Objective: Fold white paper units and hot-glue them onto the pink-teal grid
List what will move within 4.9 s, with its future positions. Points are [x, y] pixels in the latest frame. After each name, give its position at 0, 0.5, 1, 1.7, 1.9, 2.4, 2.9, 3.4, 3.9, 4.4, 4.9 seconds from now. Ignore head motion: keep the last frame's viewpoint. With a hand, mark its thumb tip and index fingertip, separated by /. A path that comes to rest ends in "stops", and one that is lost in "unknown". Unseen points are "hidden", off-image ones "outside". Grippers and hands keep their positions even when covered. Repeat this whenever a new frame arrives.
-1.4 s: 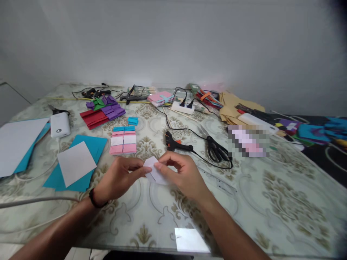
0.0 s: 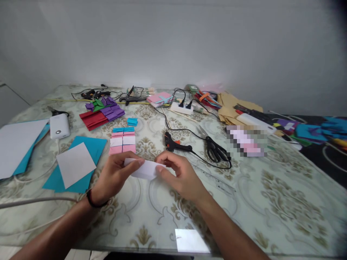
small folded white paper: [145, 169] [145, 172] [146, 165] [145, 166] [143, 164] [145, 168] [141, 182] [136, 180] [141, 183] stops
left hand: [143, 159]/[142, 167] [152, 172]/[152, 175] [150, 167]/[146, 176] [151, 174]/[149, 159] [144, 168]/[147, 151] [146, 163]/[145, 162] [140, 167]/[144, 162] [131, 167]/[133, 170] [129, 174]/[140, 181] [139, 177]/[141, 175] [140, 174]/[143, 181]
right hand: [154, 167]/[155, 168] [151, 167]/[156, 172] [150, 167]/[155, 171] [149, 163]/[153, 166] [150, 163]/[153, 165] [152, 161]/[150, 159] [155, 172]/[144, 173] [150, 172]/[145, 171] [148, 173]/[147, 170] [144, 174]/[146, 180] [147, 172]/[146, 180]

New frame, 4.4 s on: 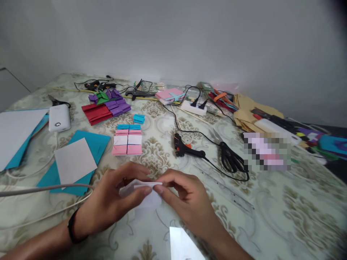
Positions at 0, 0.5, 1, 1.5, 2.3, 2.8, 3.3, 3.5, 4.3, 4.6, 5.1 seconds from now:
small folded white paper: [146, 194] [147, 194] [146, 190] [146, 193] [150, 196] [154, 184] [154, 184] [153, 190] [153, 195] [154, 189] [154, 191]
left hand: [147, 187]/[149, 183] [148, 183]/[151, 191] [146, 179]/[150, 186] [146, 183]/[154, 185] [150, 182]/[150, 193] [150, 185]/[153, 188] [149, 180]/[143, 186] [147, 177]/[149, 178] [143, 187]/[148, 184] [148, 180]/[146, 188] [143, 178]/[145, 190]
right hand: [154, 185]/[154, 192] [157, 182]/[156, 192] [160, 180]/[156, 186] [154, 184]/[153, 193] [151, 182]/[153, 187] [150, 180]/[153, 184] [154, 177]/[166, 191] [153, 179]/[149, 176] [158, 188]/[153, 193] [156, 181]/[151, 175] [154, 180]/[154, 176]

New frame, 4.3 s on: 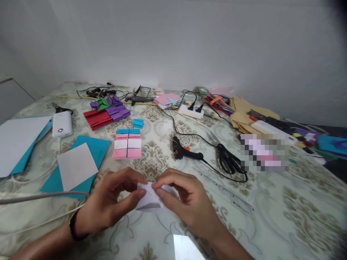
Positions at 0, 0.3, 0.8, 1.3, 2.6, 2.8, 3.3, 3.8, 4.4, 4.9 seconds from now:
small folded white paper: [152, 196] [153, 191] [153, 193] [149, 203] [152, 197] [151, 199] [147, 196] [149, 194] [145, 185] [146, 190]
left hand: [143, 189]/[147, 186] [147, 182]/[146, 190] [143, 180]/[145, 192] [146, 191]/[147, 200] [146, 187]/[146, 194] [146, 187]/[146, 195] [139, 183]/[137, 190] [146, 182]/[148, 186] [144, 180]/[145, 162] [142, 185]/[147, 164]
right hand: [156, 189]/[152, 194] [155, 183]/[150, 177] [153, 182]/[153, 178] [151, 193]/[150, 197] [157, 194]/[157, 195] [157, 194]/[156, 195] [160, 196]/[160, 193] [156, 189]/[161, 190] [151, 185]/[159, 186] [151, 185]/[152, 185]

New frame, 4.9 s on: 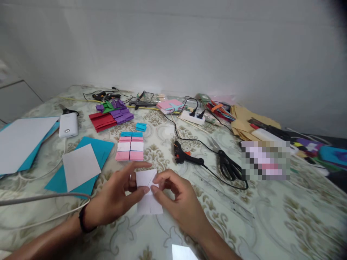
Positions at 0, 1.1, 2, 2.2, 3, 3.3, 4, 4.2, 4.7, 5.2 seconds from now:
small folded white paper: [148, 191] [152, 189] [151, 199] [149, 200] [149, 197] [149, 194] [148, 190] [149, 188] [148, 193] [152, 190]
left hand: [144, 187]/[149, 167] [149, 205]/[151, 175] [145, 186]/[145, 189] [146, 183]/[142, 189] [147, 181]/[136, 186] [146, 180]/[135, 186] [147, 174]/[139, 173] [148, 175]/[145, 172] [147, 176]/[140, 187] [149, 180]/[146, 186]
right hand: [153, 187]/[154, 187] [160, 184]/[157, 177] [154, 188]/[156, 186] [152, 185]/[158, 189] [152, 182]/[159, 187] [155, 179]/[162, 188] [154, 175]/[160, 179] [154, 173]/[158, 168] [146, 175]/[145, 171] [149, 178]/[149, 187]

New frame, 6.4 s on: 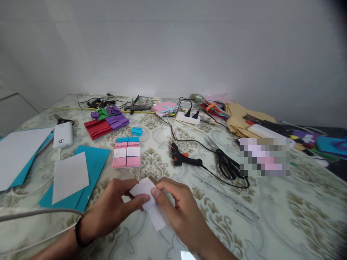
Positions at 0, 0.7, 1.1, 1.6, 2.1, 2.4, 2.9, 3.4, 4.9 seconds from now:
small folded white paper: [149, 202] [150, 205] [152, 205] [150, 202] [149, 203] [149, 204] [149, 208] [149, 204] [141, 208]
left hand: [150, 195]/[142, 206] [148, 188]/[147, 199] [146, 187]/[143, 205] [143, 188]/[133, 208] [146, 190]/[135, 206] [146, 188]/[140, 198] [145, 189]/[140, 204] [150, 193]/[145, 202] [149, 193]/[142, 208]
right hand: [152, 187]/[154, 206] [151, 186]/[155, 201] [150, 188]/[149, 197] [149, 187]/[149, 197] [152, 186]/[160, 201] [150, 185]/[156, 196] [148, 187]/[151, 195] [151, 183]/[152, 187] [148, 187]/[157, 199]

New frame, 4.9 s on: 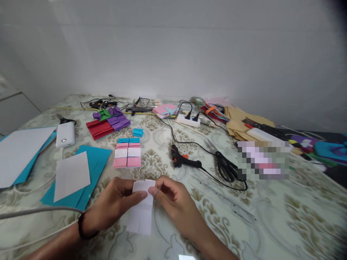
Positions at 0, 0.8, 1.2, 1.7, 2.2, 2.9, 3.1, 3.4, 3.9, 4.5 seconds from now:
small folded white paper: [141, 207] [143, 208] [145, 210] [153, 200] [151, 196] [150, 189] [148, 190] [144, 191] [140, 185] [144, 192]
left hand: [149, 192]/[142, 207] [146, 197]/[134, 209] [147, 196]/[139, 207] [147, 197]/[150, 197] [145, 186]/[143, 193] [150, 191]/[150, 196] [151, 194]/[152, 198] [149, 193]/[149, 200] [147, 188]/[146, 202] [150, 200]/[149, 195]
right hand: [149, 187]/[157, 199] [150, 202]/[155, 203] [155, 199]/[157, 200] [154, 199]/[156, 204] [154, 195]/[153, 187] [151, 190]/[157, 197] [149, 193]/[156, 201] [145, 194]/[158, 202] [147, 189]/[155, 204] [154, 187]/[153, 171]

